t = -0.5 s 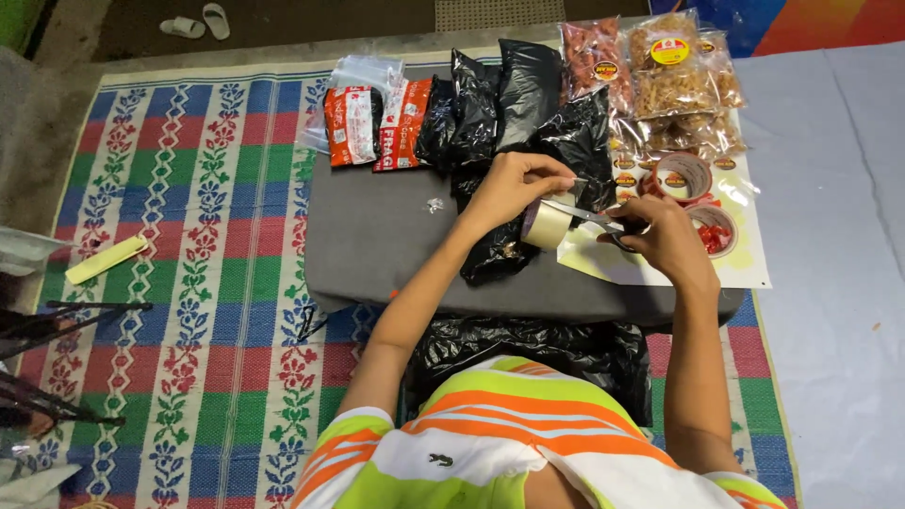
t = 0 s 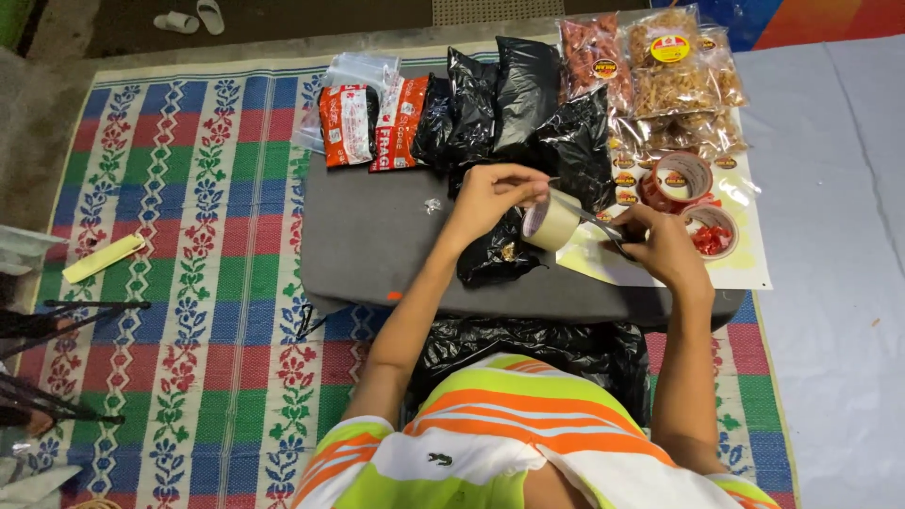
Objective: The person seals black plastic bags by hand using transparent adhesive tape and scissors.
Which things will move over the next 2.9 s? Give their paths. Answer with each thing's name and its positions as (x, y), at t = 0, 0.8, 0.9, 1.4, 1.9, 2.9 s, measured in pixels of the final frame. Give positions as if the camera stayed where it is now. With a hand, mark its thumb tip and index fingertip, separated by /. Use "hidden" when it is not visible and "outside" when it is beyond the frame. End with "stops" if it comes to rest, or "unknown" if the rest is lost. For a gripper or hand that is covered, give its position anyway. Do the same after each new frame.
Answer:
scissors with dark handles: (608, 230) (624, 204) (625, 217) stops
roll of transparent tape: (552, 221) (570, 236) stops
short strip of transparent tape: hidden (475, 212) (476, 213) (492, 230) (505, 253) (509, 285)
left hand: (546, 189)/(549, 176) (472, 206)/(475, 202) (472, 207)/(475, 204) (489, 218)/(492, 207) (491, 254)/(494, 248) (489, 301)/(501, 304)
right hand: (616, 254)/(610, 224) (615, 232)/(633, 219) (586, 231)/(594, 209) (493, 228)/(499, 214) (514, 254)/(512, 242) (523, 292)/(518, 260)

